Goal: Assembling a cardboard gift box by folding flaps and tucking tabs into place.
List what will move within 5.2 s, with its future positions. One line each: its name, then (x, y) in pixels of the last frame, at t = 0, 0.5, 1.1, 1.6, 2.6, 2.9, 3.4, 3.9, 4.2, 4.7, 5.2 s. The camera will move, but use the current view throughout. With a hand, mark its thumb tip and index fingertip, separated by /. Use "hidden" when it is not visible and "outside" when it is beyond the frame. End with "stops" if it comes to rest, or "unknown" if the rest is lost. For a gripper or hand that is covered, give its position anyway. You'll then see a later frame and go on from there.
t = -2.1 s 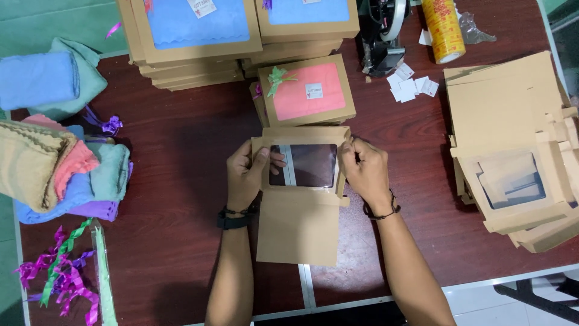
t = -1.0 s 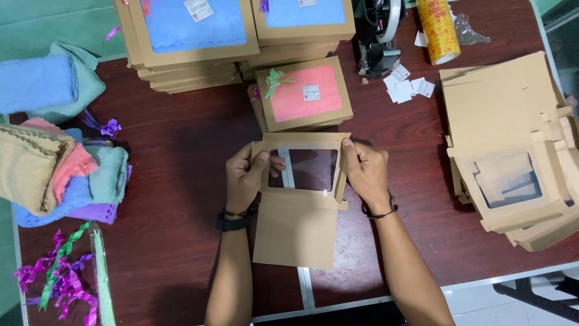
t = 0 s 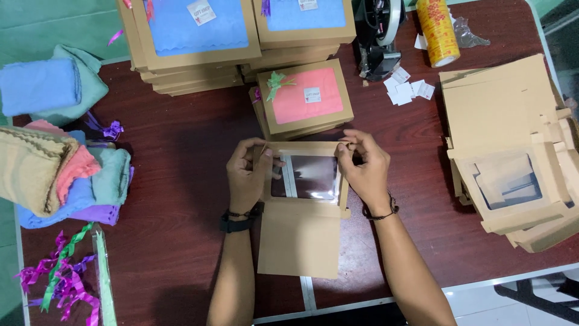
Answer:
unfolded brown cardboard box with clear window: (302, 205) (302, 203) (303, 205) (304, 205) (308, 206) (308, 205) (309, 203) (302, 204) (304, 194) stops
left hand: (269, 152)/(268, 141) (256, 146)/(267, 138) (261, 149)/(269, 146) (264, 151)/(267, 149) (266, 151)/(268, 151) (263, 151)/(265, 152) (264, 151)/(266, 150) (259, 150)/(260, 149) (252, 147)/(255, 145) (252, 145)/(257, 145) (254, 138)/(253, 136)
right hand: (341, 145)/(344, 132) (347, 149)/(339, 135) (346, 146)/(347, 139) (344, 147)/(343, 150) (345, 145)/(344, 145) (344, 145)/(345, 144) (347, 142)/(347, 142) (340, 140)/(339, 140) (337, 125)/(337, 123) (339, 128)/(342, 125) (343, 124)/(348, 122)

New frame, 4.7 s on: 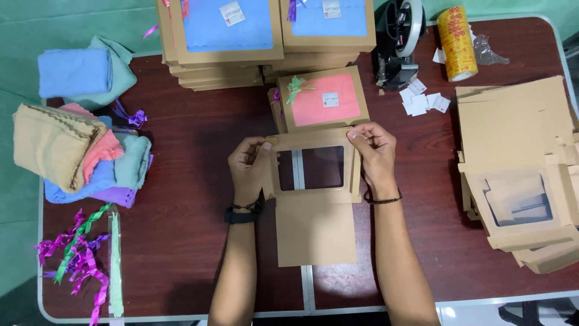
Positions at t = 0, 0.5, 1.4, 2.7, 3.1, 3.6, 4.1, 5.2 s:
left hand: (266, 143)/(269, 143) (267, 137)/(267, 135) (272, 132)/(272, 132) (273, 129)/(274, 130) (268, 128)/(270, 129) (284, 135)/(275, 129) (273, 133)/(277, 122) (266, 131)/(276, 126)
right hand: (351, 133)/(354, 131) (354, 130)/(360, 128) (359, 127)/(362, 126) (355, 128)/(357, 128) (355, 125)/(357, 127) (345, 131)/(360, 125) (361, 130)/(361, 119) (355, 124)/(350, 121)

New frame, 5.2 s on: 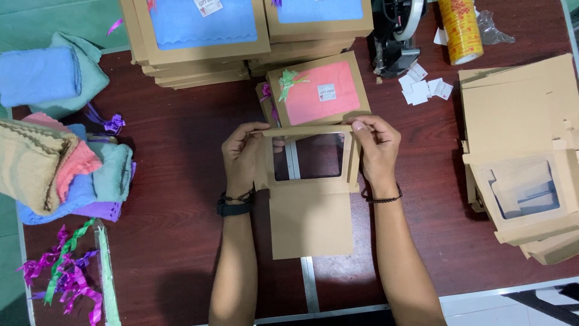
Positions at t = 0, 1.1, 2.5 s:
unfolded brown cardboard box with clear window: (309, 187) (299, 194) (299, 199)
left hand: (258, 131)/(269, 126) (275, 144)/(271, 137) (275, 151)/(272, 143)
right hand: (355, 120)/(349, 117) (336, 138)/(339, 134) (337, 143)/(338, 131)

